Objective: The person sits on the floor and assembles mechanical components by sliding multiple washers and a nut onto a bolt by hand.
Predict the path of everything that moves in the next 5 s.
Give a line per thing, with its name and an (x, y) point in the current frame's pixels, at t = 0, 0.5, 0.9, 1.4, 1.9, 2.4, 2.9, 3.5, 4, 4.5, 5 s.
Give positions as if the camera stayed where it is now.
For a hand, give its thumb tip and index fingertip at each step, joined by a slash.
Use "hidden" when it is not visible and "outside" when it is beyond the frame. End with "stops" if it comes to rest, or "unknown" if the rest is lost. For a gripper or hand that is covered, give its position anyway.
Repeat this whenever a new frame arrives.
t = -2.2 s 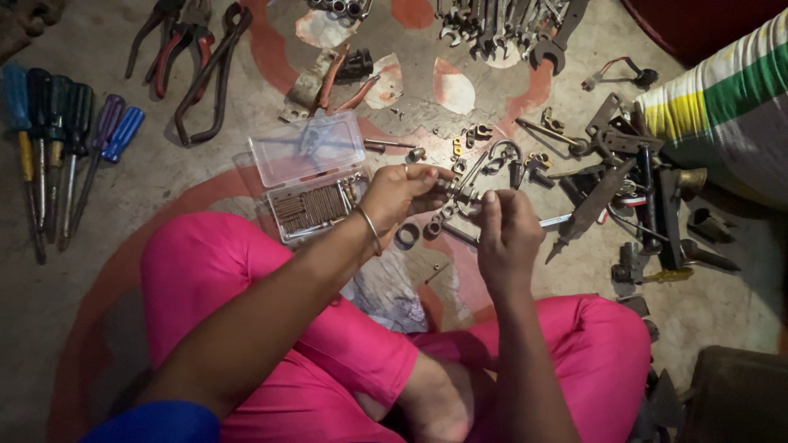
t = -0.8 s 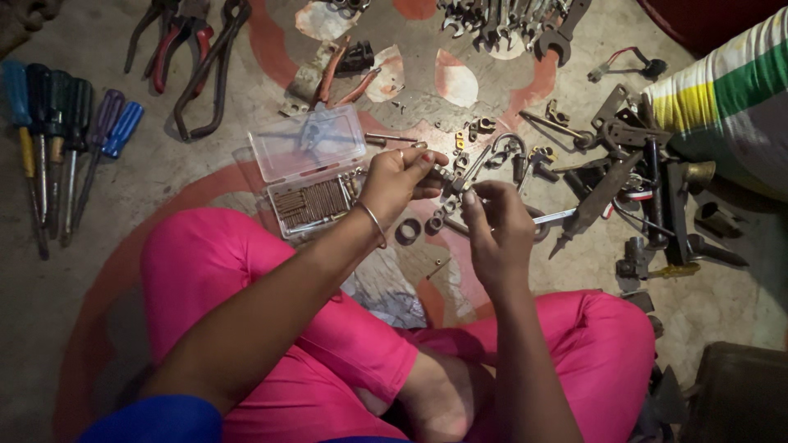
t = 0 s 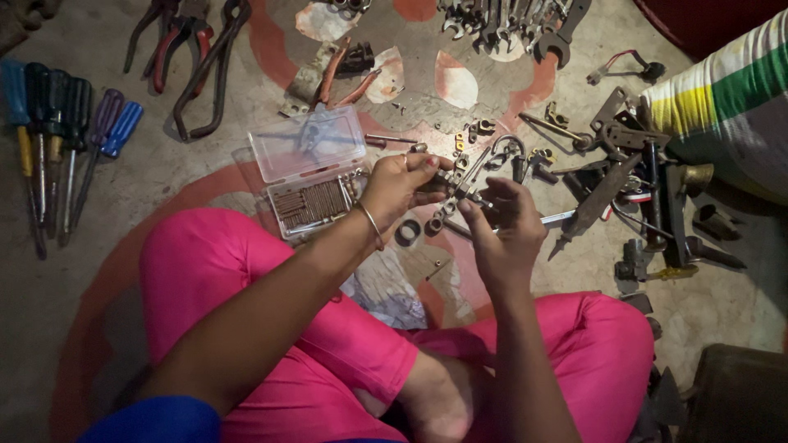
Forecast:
metal bolt with stacked washers and nut: (457, 187) (458, 186) (458, 187) (457, 186) (459, 187) (458, 188) (461, 187) (450, 208) (437, 184) stops
left hand: (434, 161)/(448, 167) (434, 163)/(448, 171) (434, 164)/(449, 171) (432, 163)/(445, 169) (430, 161)/(444, 170) (432, 162)/(446, 170) (433, 178)/(444, 178) (459, 190)/(462, 200) (417, 158)/(431, 158) (423, 157)/(436, 157) (424, 156)/(437, 156)
right hand: (474, 201)/(484, 196) (469, 198)/(484, 196) (468, 203)/(484, 192) (476, 203)/(484, 198) (471, 200)/(484, 190) (476, 200)/(483, 198) (473, 202)/(477, 174) (443, 217)/(460, 180) (448, 206)/(459, 201) (445, 202)/(442, 212) (457, 199)/(440, 210)

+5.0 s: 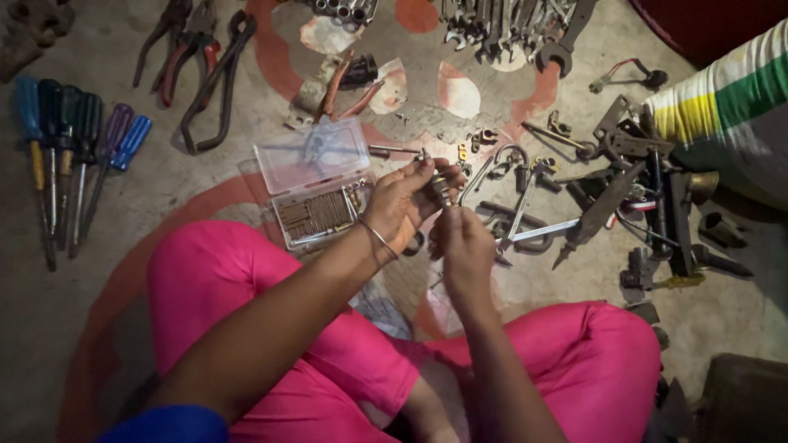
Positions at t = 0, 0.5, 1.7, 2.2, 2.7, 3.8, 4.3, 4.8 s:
left hand: (427, 165)/(440, 165) (429, 165)/(444, 166) (437, 170)/(456, 171) (424, 162)/(439, 163) (432, 167)/(450, 170) (428, 165)/(442, 166) (430, 167)/(449, 171) (431, 167)/(449, 174)
right hand: (459, 208)/(443, 219) (463, 207)/(447, 223) (468, 210)/(449, 218) (434, 220)/(443, 216) (456, 218)/(440, 221) (449, 218)/(441, 223) (456, 216)/(454, 223) (462, 212)/(445, 223)

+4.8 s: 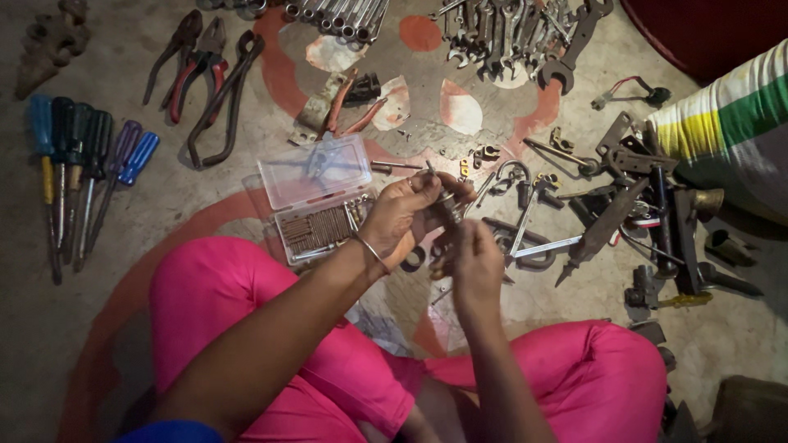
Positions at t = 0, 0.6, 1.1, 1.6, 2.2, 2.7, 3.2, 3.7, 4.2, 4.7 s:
metal bolt with stacked washers and nut: (447, 203) (447, 204) (449, 205) (445, 202) (440, 197) (442, 202) (445, 198) (445, 222) (453, 230) (461, 237)
left hand: (434, 181)/(451, 188) (437, 184)/(450, 190) (441, 187)/(450, 191) (431, 181)/(441, 184) (429, 177)/(437, 179) (429, 181)/(438, 184) (451, 204)/(462, 192) (446, 239)/(456, 219) (451, 239)/(462, 219) (433, 247)/(455, 232)
right hand: (465, 225)/(448, 236) (472, 225)/(445, 237) (476, 218)/(459, 242) (460, 216)/(455, 218) (452, 215)/(443, 215) (459, 213)/(441, 230) (449, 223)/(430, 235) (464, 228)/(471, 212) (473, 231)/(469, 233) (475, 230)/(467, 253)

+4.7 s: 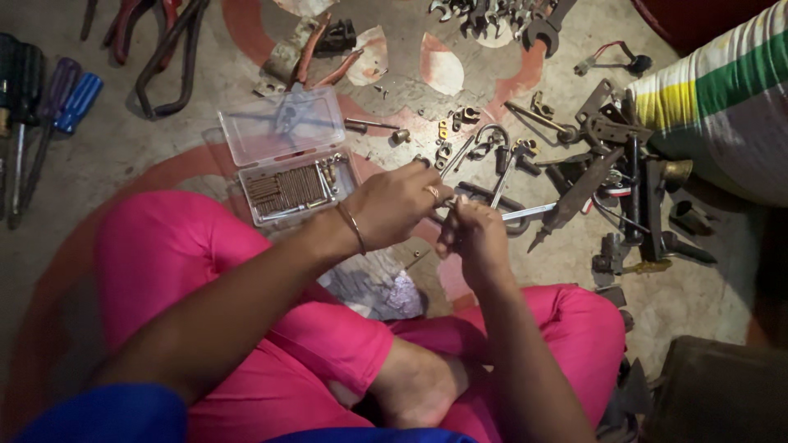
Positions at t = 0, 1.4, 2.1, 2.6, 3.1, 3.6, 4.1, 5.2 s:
metal bolt with stacked washers and nut: (448, 203) (433, 209) (431, 206) (419, 203) (408, 198) (411, 195) (411, 205) (406, 200)
left hand: (419, 213)/(443, 197) (417, 224)/(433, 208) (417, 214)/(429, 203) (421, 207)/(421, 208) (409, 188)/(411, 202) (411, 202)/(414, 191) (405, 196)/(411, 206) (412, 208)/(414, 198)
right hand: (462, 197)/(454, 220) (445, 205)/(436, 223) (444, 200)/(431, 219) (434, 200)/(433, 207) (435, 205)/(434, 194) (433, 195)/(431, 204) (437, 210)/(441, 202) (431, 200)/(432, 204)

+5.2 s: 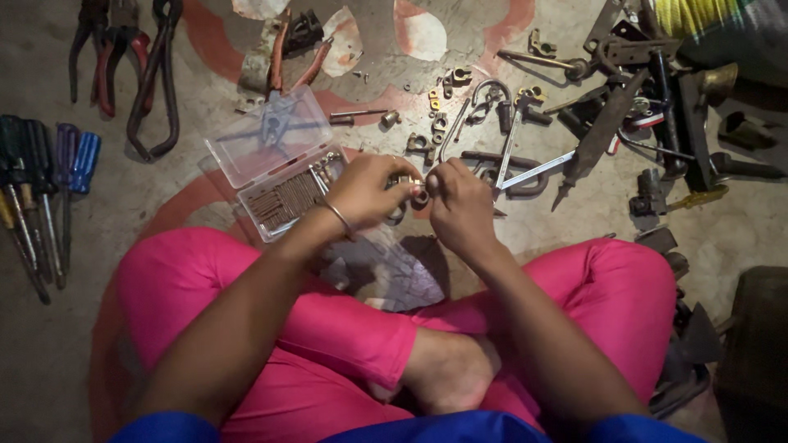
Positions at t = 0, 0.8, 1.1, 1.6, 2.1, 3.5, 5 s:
metal bolt with stacked washers and nut: (408, 182) (424, 183) (430, 186) (415, 182) (421, 181) stops
left hand: (415, 190)/(416, 178) (422, 193)/(428, 171) (415, 197)/(429, 188) (421, 186)/(423, 181) (425, 184)/(426, 178) (424, 176)/(426, 178) (423, 177)/(425, 178)
right hand: (432, 177)/(434, 182) (441, 174)/(439, 178) (440, 184)/(432, 197) (437, 184)/(437, 184) (446, 178)/(443, 184) (440, 185)/(441, 175) (437, 187)/(457, 138)

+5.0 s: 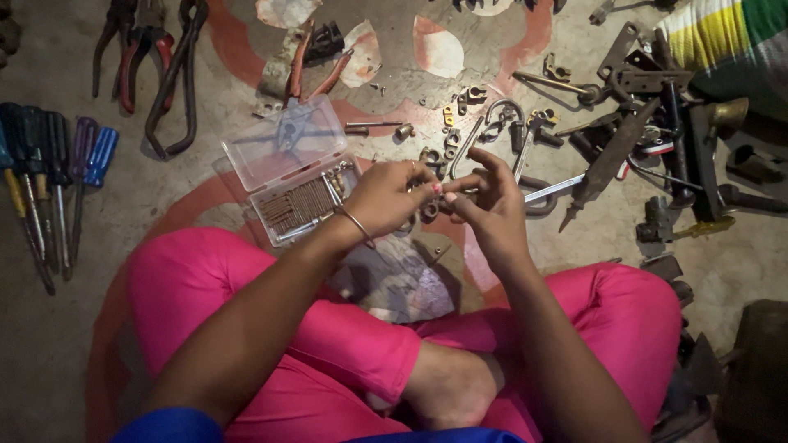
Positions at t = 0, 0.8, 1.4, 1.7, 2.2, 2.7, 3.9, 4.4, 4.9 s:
metal bolt with stacked washers and nut: (436, 188) (441, 188) (441, 188) (441, 186) (443, 187) (443, 185) (438, 189) (429, 165) (398, 134)
left hand: (435, 188)/(435, 188) (441, 191)/(438, 197) (440, 189)/(438, 193) (441, 187)/(440, 192) (439, 184)/(439, 189) (440, 182)/(433, 181) (441, 189)/(436, 180) (428, 185)/(421, 155) (403, 158)/(405, 134)
right hand: (448, 198)/(469, 151) (450, 199)/(464, 159) (455, 189)/(465, 165) (452, 190)/(459, 170) (449, 194)/(455, 172) (450, 198)/(450, 185) (448, 196)/(450, 189) (443, 197)/(453, 168) (446, 138)/(450, 132)

